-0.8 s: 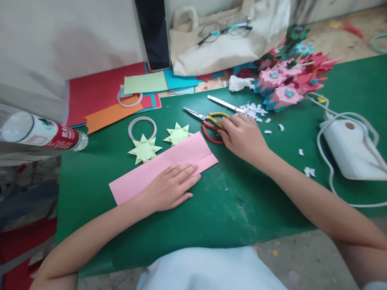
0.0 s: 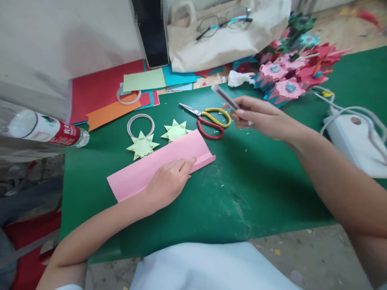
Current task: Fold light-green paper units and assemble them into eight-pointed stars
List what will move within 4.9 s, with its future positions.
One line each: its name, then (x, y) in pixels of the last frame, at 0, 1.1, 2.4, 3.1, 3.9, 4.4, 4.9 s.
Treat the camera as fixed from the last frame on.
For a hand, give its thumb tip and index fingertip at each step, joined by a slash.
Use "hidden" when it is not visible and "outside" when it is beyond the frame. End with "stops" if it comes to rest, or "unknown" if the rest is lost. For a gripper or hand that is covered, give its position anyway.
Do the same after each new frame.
pink paper sheet: (160, 167) (162, 173) (161, 173) (164, 172) (164, 165) (168, 167) (168, 169)
silver craft knife: (230, 102) (239, 143) (228, 153) (231, 147) stops
left hand: (187, 171)/(195, 161) (188, 182)/(192, 179) (188, 182)/(201, 180) (196, 191)/(200, 167) (192, 170)/(197, 167) (199, 172)/(210, 159) (201, 172)/(213, 157)
right hand: (234, 109)/(224, 111) (237, 138)/(253, 153) (230, 153)/(228, 150) (230, 151)/(225, 148) (231, 149)/(225, 147) (232, 144)/(225, 142) (229, 146)/(225, 145)

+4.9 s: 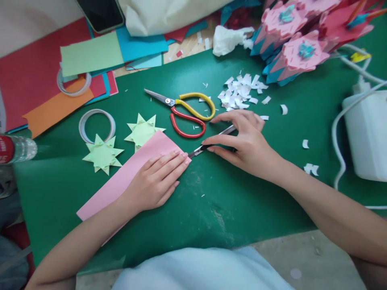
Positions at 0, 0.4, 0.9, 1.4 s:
pink paper sheet: (132, 184) (127, 188) stops
light-green paper sheet: (91, 54) (91, 54) (105, 29) (119, 3)
right hand: (209, 147)/(205, 144) (155, 64)/(153, 46) unknown

